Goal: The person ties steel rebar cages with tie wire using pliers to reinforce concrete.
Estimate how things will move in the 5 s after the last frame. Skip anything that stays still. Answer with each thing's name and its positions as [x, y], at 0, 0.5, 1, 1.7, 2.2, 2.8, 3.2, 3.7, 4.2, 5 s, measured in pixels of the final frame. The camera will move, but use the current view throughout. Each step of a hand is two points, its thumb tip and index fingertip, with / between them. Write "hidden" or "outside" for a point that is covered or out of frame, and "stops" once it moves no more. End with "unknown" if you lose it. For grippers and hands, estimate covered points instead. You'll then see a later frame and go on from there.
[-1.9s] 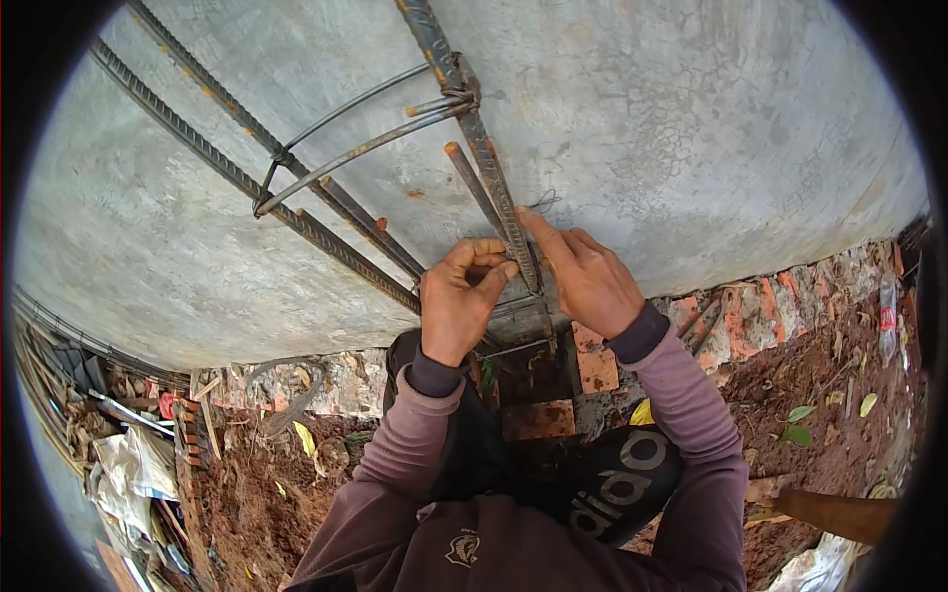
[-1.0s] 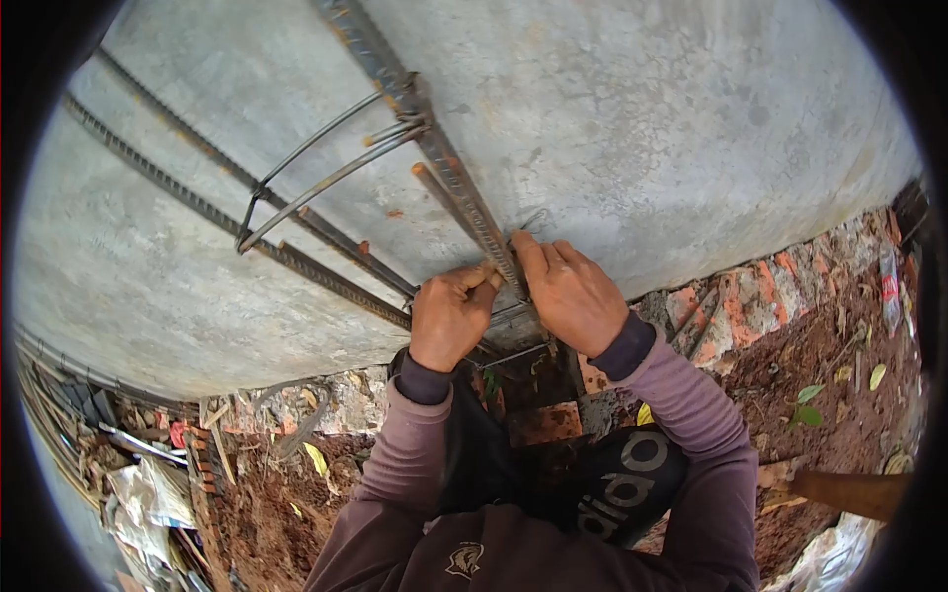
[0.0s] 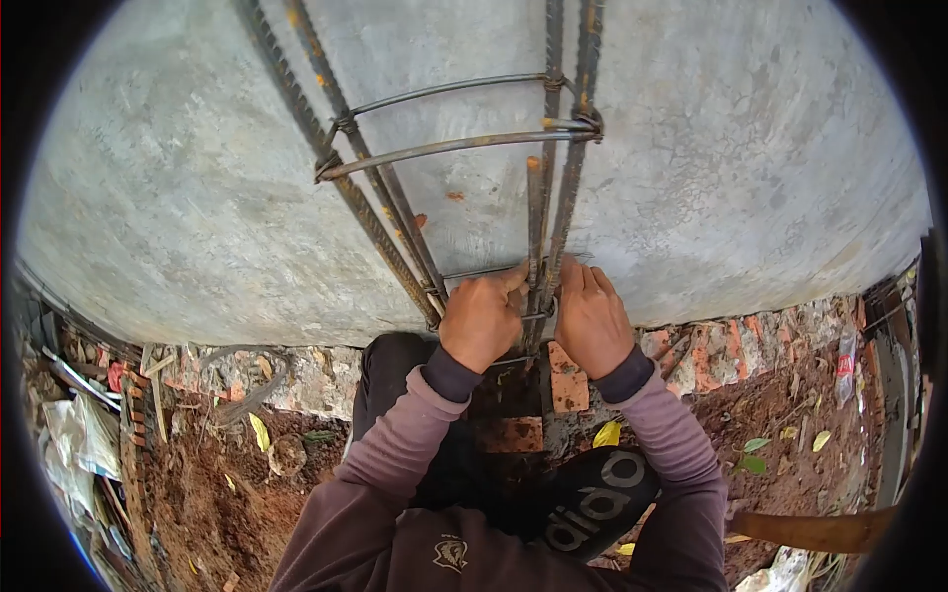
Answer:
short piece of tie wire: [551, 266] [544, 274] stops
left hand: [515, 291]/[519, 277] [521, 289]/[524, 294] [523, 289]/[523, 298] [530, 289]/[531, 292] [523, 293]/[527, 286] [521, 294]/[523, 273] [512, 297]/[518, 284] [511, 291]/[520, 272] [527, 292]/[532, 287] [527, 290]/[530, 278]
right hand: [568, 295]/[564, 256] [573, 293]/[573, 264] [563, 294]/[561, 271] [562, 291]/[557, 272] [567, 284]/[563, 276] [566, 281]/[565, 278] [561, 276]/[553, 280] [561, 292]/[551, 278] [568, 280]/[567, 274] [567, 276]/[555, 280]

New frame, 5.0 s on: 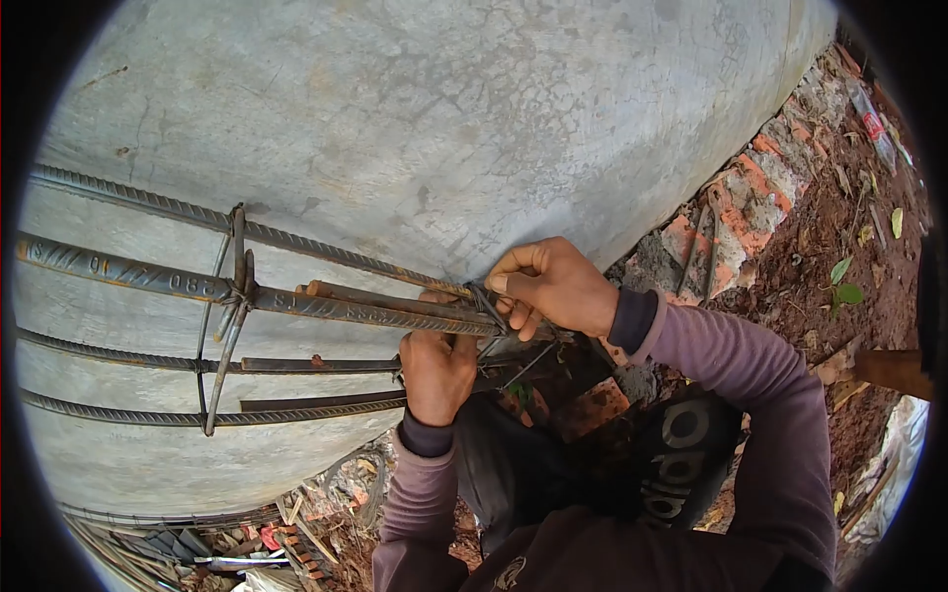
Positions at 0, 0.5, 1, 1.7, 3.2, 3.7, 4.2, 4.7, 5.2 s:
long-handled steel pliers: [701, 241] [701, 241] [701, 241] [701, 241] [701, 241] [732, 221] [589, 275] [577, 273] [562, 280]
right hand: [494, 285]/[492, 291] [523, 278]/[503, 269] [501, 287]/[474, 276] [513, 295]/[489, 277] [692, 261]/[729, 236] [736, 254]/[727, 246] [651, 275]/[625, 273] [628, 254]/[604, 262] [639, 282]/[644, 308]

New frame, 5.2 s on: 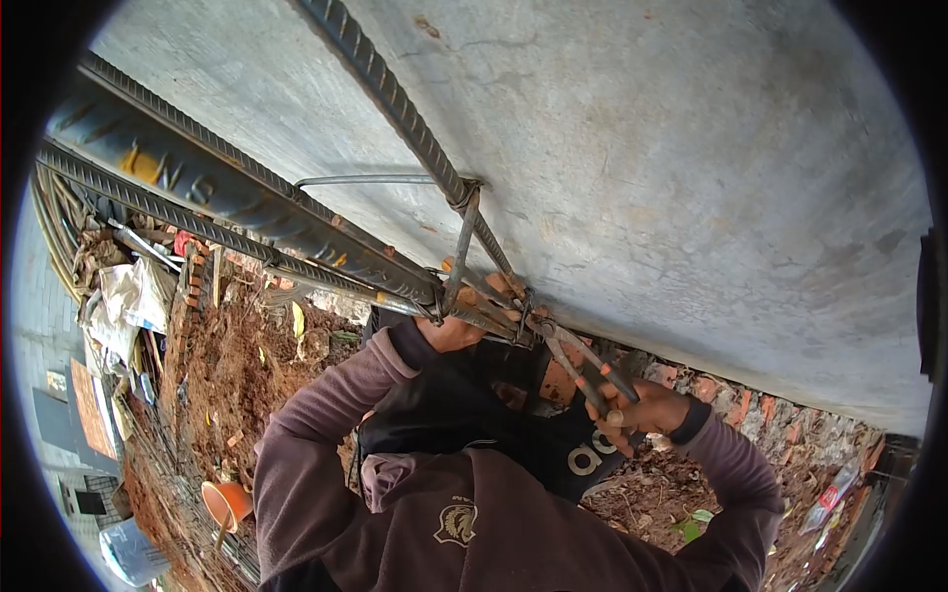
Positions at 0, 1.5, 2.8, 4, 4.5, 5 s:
long-handled steel pliers: [579, 360] [592, 372] [568, 405] [601, 364] [584, 388] [605, 374]
left hand: [503, 320]/[524, 303] [501, 278]/[500, 266] [507, 281]/[497, 276] [477, 309]/[491, 291] [512, 287]/[498, 261] [505, 287]/[497, 261]
right hand: [608, 420]/[594, 425] [614, 417]/[604, 416] [591, 463]/[562, 443] [619, 426]/[619, 398] [593, 417]/[572, 427] [631, 412]/[618, 387]

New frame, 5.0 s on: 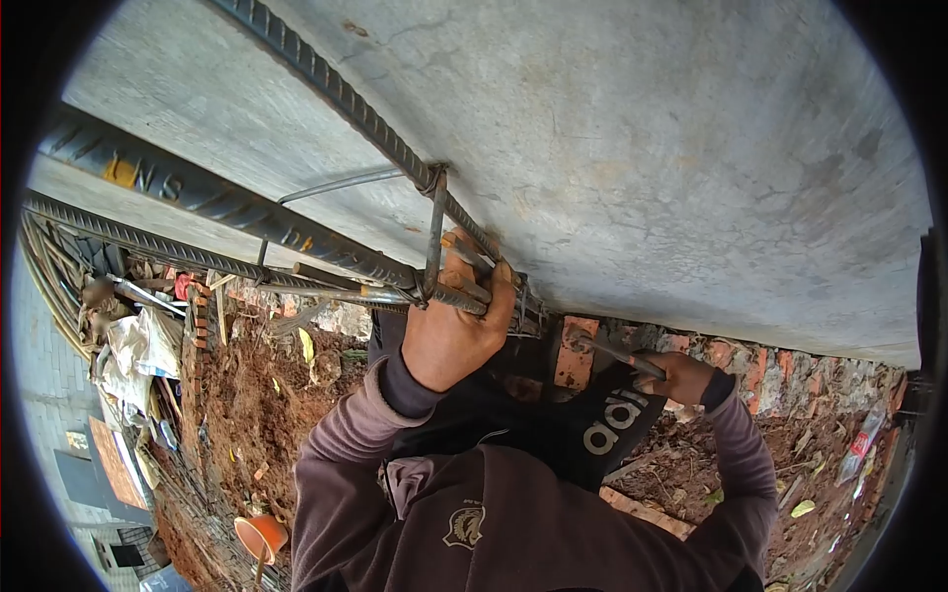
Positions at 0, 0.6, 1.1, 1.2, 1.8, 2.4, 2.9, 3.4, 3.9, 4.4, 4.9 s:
long-handled steel pliers: [613, 351] [594, 316] [590, 321] [590, 327] [551, 371] [528, 368] [545, 370] [592, 346] [550, 372] [547, 374] [583, 340]
left hand: [496, 275]/[483, 250] [497, 281]/[482, 266] [494, 280]/[482, 273] [500, 289]/[484, 271] [506, 279]/[488, 251] [502, 274]/[491, 253] [498, 270]/[485, 251] [500, 272]/[489, 254] [503, 271]/[490, 248] [507, 273]/[491, 242] [504, 274]/[490, 253]
right hand: [646, 386]/[631, 362] [629, 355]/[616, 330] [633, 367]/[625, 342] [632, 382]/[626, 371] [544, 438]/[536, 429] [495, 434]/[492, 423] [525, 444]/[530, 413] [617, 385]/[606, 384] [545, 437]/[534, 424] [531, 442]/[528, 414] [605, 388]/[601, 367]

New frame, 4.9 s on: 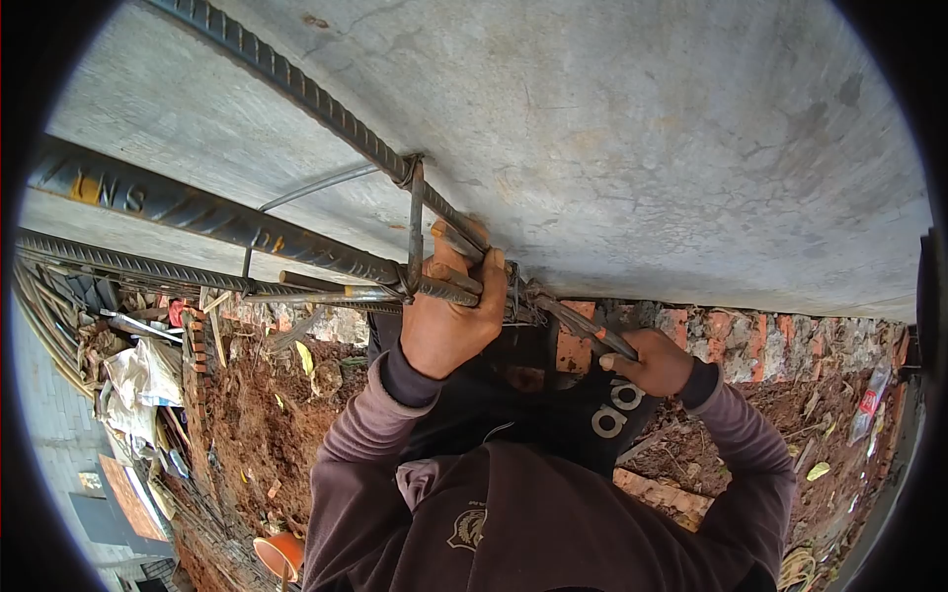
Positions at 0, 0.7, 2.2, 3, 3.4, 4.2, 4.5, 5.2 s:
long-handled steel pliers: [581, 323] [576, 297] [559, 348] [588, 309] [580, 329] [580, 350] stops
left hand: [493, 262]/[477, 243] [486, 259]/[473, 245] [493, 258]/[481, 248] [490, 255]/[473, 256] [499, 267]/[474, 238] [498, 377]/[475, 337] [556, 298]/[606, 306] [570, 294]/[588, 318]
right hand: [608, 369]/[601, 348] [638, 320]/[603, 281] [562, 395]/[560, 396] [636, 351]/[628, 322] [617, 356]/[593, 374] [614, 384]/[581, 396] [610, 395]/[582, 400] [596, 392]/[624, 351]

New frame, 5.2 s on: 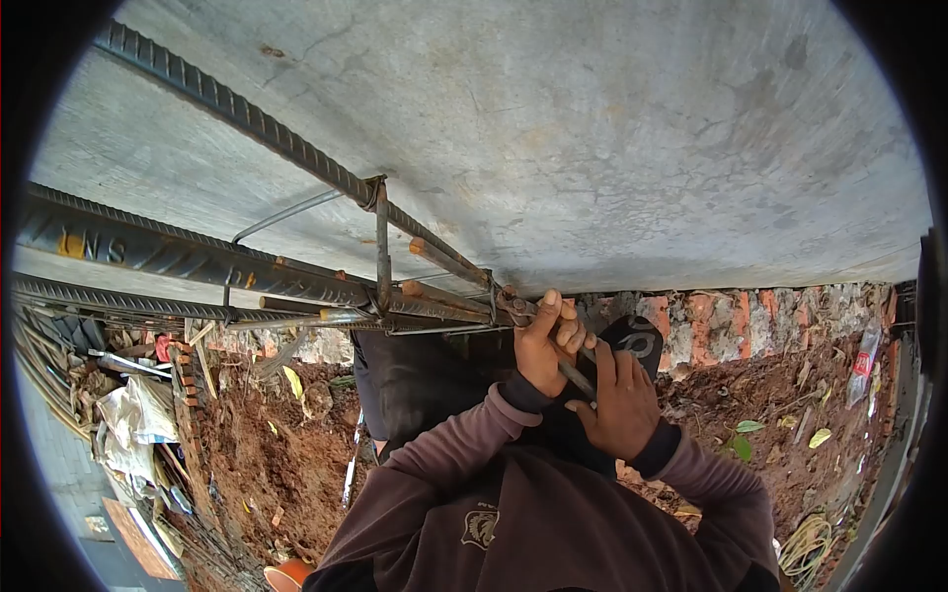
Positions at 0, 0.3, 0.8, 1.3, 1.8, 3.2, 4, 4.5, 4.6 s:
long-handled steel pliers: [563, 348] [573, 322] [564, 347] [566, 343] [565, 325] [565, 352] hidden hidden hidden
left hand: [546, 291]/[565, 312] [559, 276]/[586, 288] [538, 304]/[578, 296] [544, 282]/[569, 289] [549, 287]/[587, 288] [567, 362]/[587, 343] [337, 385]/[332, 376] [318, 356]/[314, 351] [301, 332]/[290, 331]
right hand: [581, 384]/[604, 342] [621, 359]/[614, 324] [597, 381]/[576, 396] [586, 393]/[598, 352] [595, 379]/[604, 376] [583, 392]/[576, 403] [623, 352]/[604, 331] [555, 377]/[553, 373] [477, 394]/[478, 391]

